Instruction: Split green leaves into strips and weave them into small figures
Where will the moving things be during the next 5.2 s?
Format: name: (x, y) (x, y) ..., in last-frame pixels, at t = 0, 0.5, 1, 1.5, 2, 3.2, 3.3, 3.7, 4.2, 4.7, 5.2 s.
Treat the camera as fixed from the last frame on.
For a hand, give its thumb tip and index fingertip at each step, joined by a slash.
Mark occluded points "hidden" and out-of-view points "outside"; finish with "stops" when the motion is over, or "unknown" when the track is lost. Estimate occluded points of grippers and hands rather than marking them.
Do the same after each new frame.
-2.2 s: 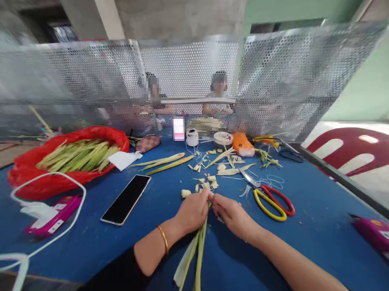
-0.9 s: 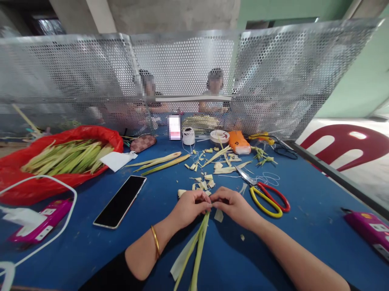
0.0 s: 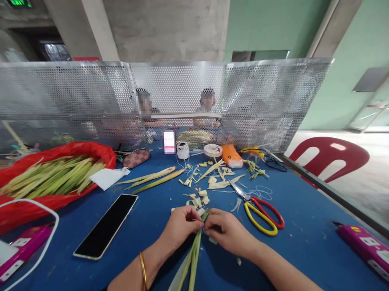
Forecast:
bundle of green leaf strips: (194, 251) (195, 255) (193, 260) (191, 259) (191, 257) (190, 252) (191, 250) (189, 250) (198, 246) (189, 231) (200, 221)
left hand: (203, 224)/(200, 223) (200, 226)/(203, 229) (200, 221)/(202, 227) (201, 215)/(201, 222) (202, 216)/(201, 220) (201, 214)/(194, 217) (202, 212)/(196, 216) (200, 215)/(197, 219) (211, 216)/(205, 208) (205, 210)/(205, 209) (204, 220)/(208, 226)
right hand: (210, 230)/(208, 234) (207, 222)/(198, 218) (209, 220)/(202, 216) (209, 221)/(199, 220) (211, 217)/(208, 215) (206, 216)/(210, 225) (205, 217)/(209, 224) (204, 218)/(208, 228) (207, 209)/(209, 216) (208, 213)/(206, 219) (206, 211)/(208, 218)

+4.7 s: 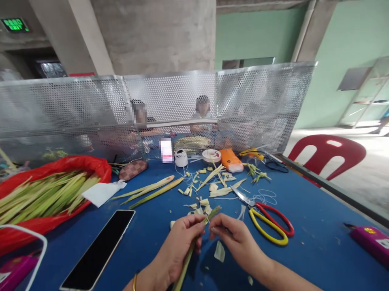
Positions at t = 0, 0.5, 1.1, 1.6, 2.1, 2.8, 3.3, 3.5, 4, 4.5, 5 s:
bundle of green leaf strips: (192, 247) (204, 234) (207, 235) (206, 238) (205, 244) (205, 245) (205, 243) (206, 244) (213, 236) (198, 225) (198, 233)
scissors with red and yellow handles: (261, 215) (261, 215) (261, 215) (259, 211) (299, 256) outside outside outside (293, 239) (281, 231) (281, 231)
left hand: (209, 221)/(209, 220) (208, 232)/(213, 239) (212, 230)/(214, 239) (209, 228)/(214, 232) (209, 227)/(213, 230) (209, 226)/(211, 229) (209, 226)/(211, 230) (205, 220)/(207, 226) (210, 236)/(212, 236) (194, 193)/(192, 188) (194, 195)/(194, 201)
right hand: (212, 225)/(210, 232) (209, 222)/(213, 230) (214, 222)/(209, 216) (278, 222)/(266, 203) (289, 249)/(274, 240) (260, 274)/outside (243, 269)/(232, 290) (254, 280)/(240, 290) (294, 239)/(292, 225) (212, 197)/(209, 203) (193, 214)/(198, 222)

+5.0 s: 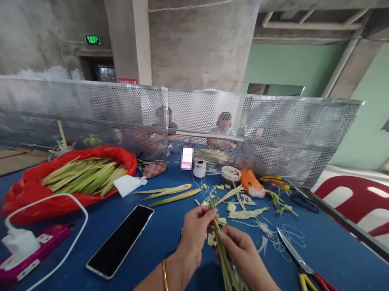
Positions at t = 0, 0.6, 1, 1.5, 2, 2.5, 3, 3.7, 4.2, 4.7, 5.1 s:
bundle of green leaf strips: (222, 251) (236, 274) (236, 273) (243, 272) (241, 267) (240, 270) (241, 273) (242, 275) (239, 275) (233, 273) (232, 271)
left hand: (221, 209)/(218, 215) (234, 224)/(236, 235) (233, 223)/(231, 227) (232, 223)/(231, 230) (232, 221)/(230, 229) (232, 222)/(229, 227) (231, 222)/(228, 227) (236, 227)/(231, 231) (241, 233)/(234, 236) (240, 230)/(232, 236) (223, 219)/(220, 223)
right hand: (218, 228)/(220, 239) (230, 220)/(231, 229) (230, 219)/(232, 225) (229, 220)/(234, 232) (229, 221)/(234, 232) (229, 220)/(234, 232) (230, 218)/(234, 230) (229, 219)/(234, 232) (230, 220)/(234, 228) (233, 217)/(234, 228) (219, 227)/(223, 237)

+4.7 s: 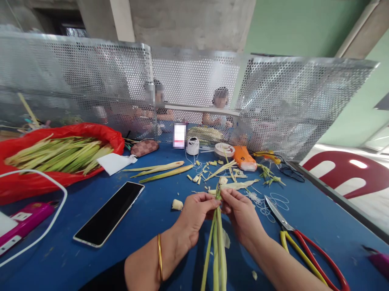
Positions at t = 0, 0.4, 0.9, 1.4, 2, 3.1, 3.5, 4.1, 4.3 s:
bundle of green leaf strips: (218, 236) (217, 235) (231, 231) (223, 182) (221, 182) (204, 197) (209, 194) (209, 201) (212, 204)
left hand: (227, 199)/(219, 205) (211, 191)/(209, 195) (210, 195)/(218, 187) (228, 206)/(226, 213) (224, 200)/(226, 209) (203, 181)/(207, 190) (215, 185)/(217, 197) (221, 193)/(222, 207) (227, 200)/(225, 215)
right hand: (221, 188)/(222, 198) (206, 198)/(210, 207) (214, 197)/(216, 203) (218, 191)/(224, 200) (218, 190)/(222, 196) (213, 210)/(208, 216) (225, 187)/(222, 187) (221, 190)/(233, 205) (224, 188)/(228, 197)

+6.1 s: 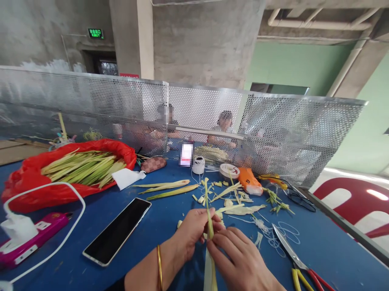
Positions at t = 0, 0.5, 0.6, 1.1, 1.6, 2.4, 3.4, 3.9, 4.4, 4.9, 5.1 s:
bundle of green leaf strips: (210, 226) (209, 227) (210, 227) (209, 222) (210, 225) (218, 217) (213, 214) (213, 215) (215, 217) (216, 217) (217, 221)
left hand: (217, 206)/(220, 221) (216, 204)/(218, 219) (216, 203)/(216, 218) (212, 201)/(214, 213) (212, 204)/(216, 213) (222, 205)/(226, 220) (215, 207)/(220, 215) (214, 206)/(219, 213) (218, 210)/(223, 218) (218, 210)/(224, 219) (222, 214)/(226, 226)
right hand: (215, 248)/(205, 244) (217, 247)/(208, 245) (217, 244)/(208, 242) (222, 238)/(217, 242) (217, 239)/(210, 238) (220, 216)/(223, 231) (229, 218)/(231, 218) (226, 220)/(222, 215) (221, 220)/(217, 222) (229, 216)/(225, 222) (230, 218)/(226, 225)

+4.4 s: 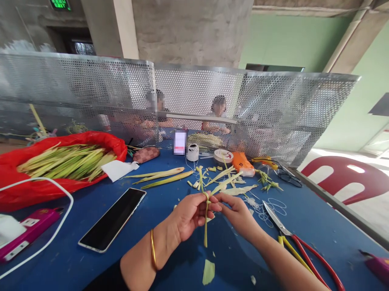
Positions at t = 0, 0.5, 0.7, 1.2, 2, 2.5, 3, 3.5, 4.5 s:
bundle of green leaf strips: (207, 200) (208, 200) (209, 203) (212, 204) (211, 203) (216, 198) (219, 198) (220, 203) (214, 208)
left hand: (210, 194)/(215, 201) (210, 193)/(216, 201) (214, 197)/(218, 207) (212, 195)/(214, 201) (210, 196)/(212, 200) (215, 194)/(215, 209) (223, 202)/(219, 216) (217, 197)/(218, 206) (220, 204)/(221, 203)
right hand: (213, 202)/(209, 205) (221, 198)/(217, 204) (221, 200)/(217, 206) (216, 198)/(220, 210) (220, 208)/(212, 204) (220, 198)/(219, 205) (221, 198)/(221, 205) (217, 200)/(226, 210) (221, 202)/(222, 204)

